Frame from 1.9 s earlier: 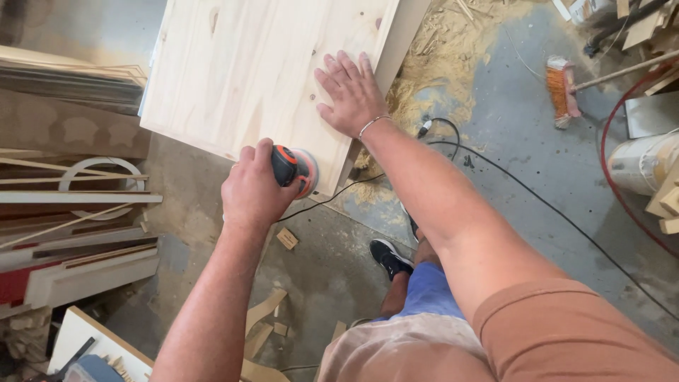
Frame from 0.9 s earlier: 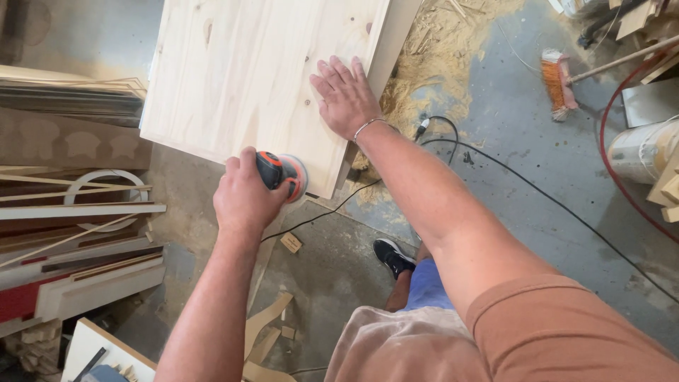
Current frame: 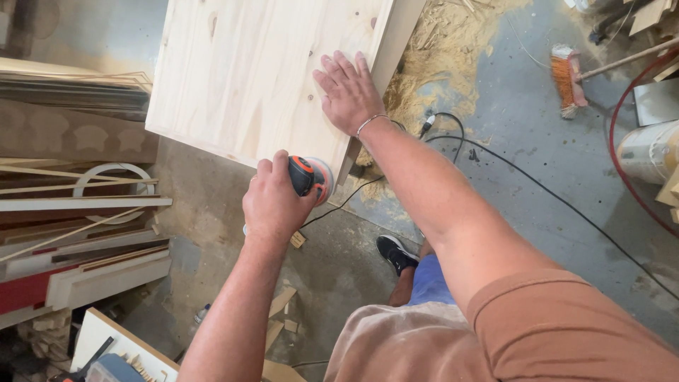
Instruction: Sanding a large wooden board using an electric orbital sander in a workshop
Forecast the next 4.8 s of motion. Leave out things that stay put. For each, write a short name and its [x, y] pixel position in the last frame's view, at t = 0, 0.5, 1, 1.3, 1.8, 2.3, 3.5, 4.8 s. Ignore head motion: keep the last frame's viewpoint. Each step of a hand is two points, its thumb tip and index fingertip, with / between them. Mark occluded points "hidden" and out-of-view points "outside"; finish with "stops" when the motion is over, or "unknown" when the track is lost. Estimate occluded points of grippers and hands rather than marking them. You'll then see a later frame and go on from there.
black and orange orbital sander: [308, 178] [300, 176] [292, 167] [294, 171] [298, 175] [286, 175] [278, 173] [275, 176]
left hand: [317, 189]/[286, 163] [312, 184]/[276, 158] [306, 179]/[272, 147] [307, 181]/[274, 151] [310, 176]/[282, 162] [299, 177]/[270, 161] [290, 186]/[258, 154] [286, 188]/[255, 158]

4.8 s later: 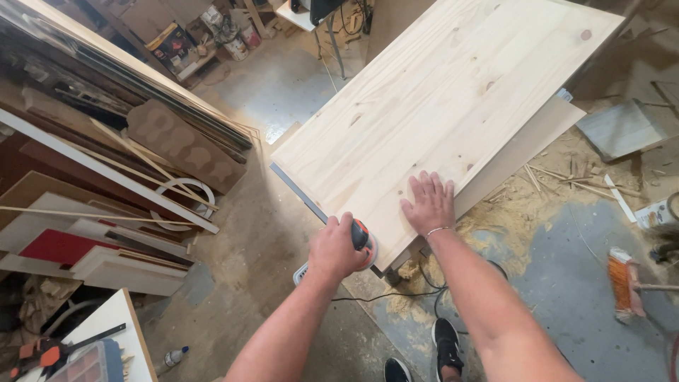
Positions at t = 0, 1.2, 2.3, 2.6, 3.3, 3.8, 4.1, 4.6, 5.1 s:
black and orange orbital sander: [359, 241] [384, 229] [373, 234] [364, 231] [330, 207] [345, 220] [364, 241] [373, 243] [354, 217]
left hand: [364, 254]/[349, 221] [392, 244]/[377, 209] [380, 247]/[364, 213] [371, 244]/[355, 213] [333, 215]/[317, 187] [349, 232]/[335, 201] [370, 255]/[357, 219] [379, 256]/[366, 222] [359, 228]/[344, 196]

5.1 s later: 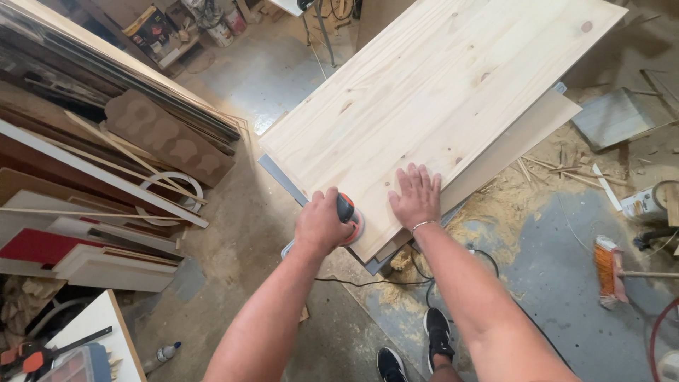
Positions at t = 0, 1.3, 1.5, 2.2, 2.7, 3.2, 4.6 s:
black and orange orbital sander: [345, 215] [363, 247] [367, 241] [379, 225] [343, 232] [326, 199] [372, 220]
left hand: [351, 227]/[334, 194] [370, 263]/[354, 228] [372, 256]/[359, 221] [386, 237]/[371, 203] [351, 245]/[332, 213] [329, 208]/[313, 180] [380, 229]/[360, 199]

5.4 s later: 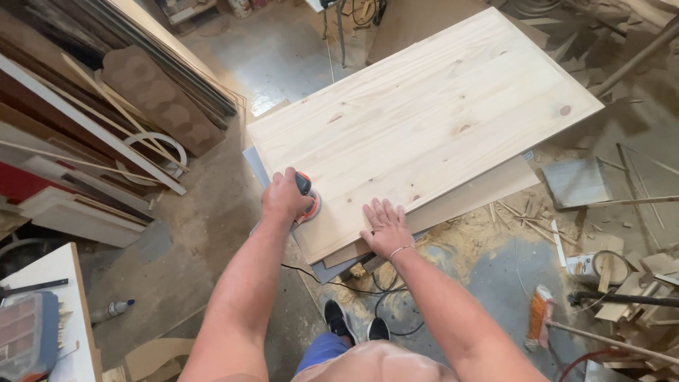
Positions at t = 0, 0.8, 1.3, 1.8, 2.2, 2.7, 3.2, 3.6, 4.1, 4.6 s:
black and orange orbital sander: [303, 195] [298, 184] [308, 211] [314, 231] [311, 232] [309, 228] [310, 227] [310, 224] [317, 223] [324, 219]
left hand: [308, 199]/[293, 177] [300, 192]/[295, 164] [313, 220]/[300, 191] [319, 241]/[303, 213] [316, 243]/[299, 216] [315, 237]/[294, 212] [317, 236]/[296, 211] [317, 233]/[296, 210] [325, 233]/[303, 209] [332, 228]/[310, 205]
right hand: [357, 233]/[364, 209] [368, 223]/[375, 197] [381, 213]/[381, 186] [379, 204]/[380, 178] stops

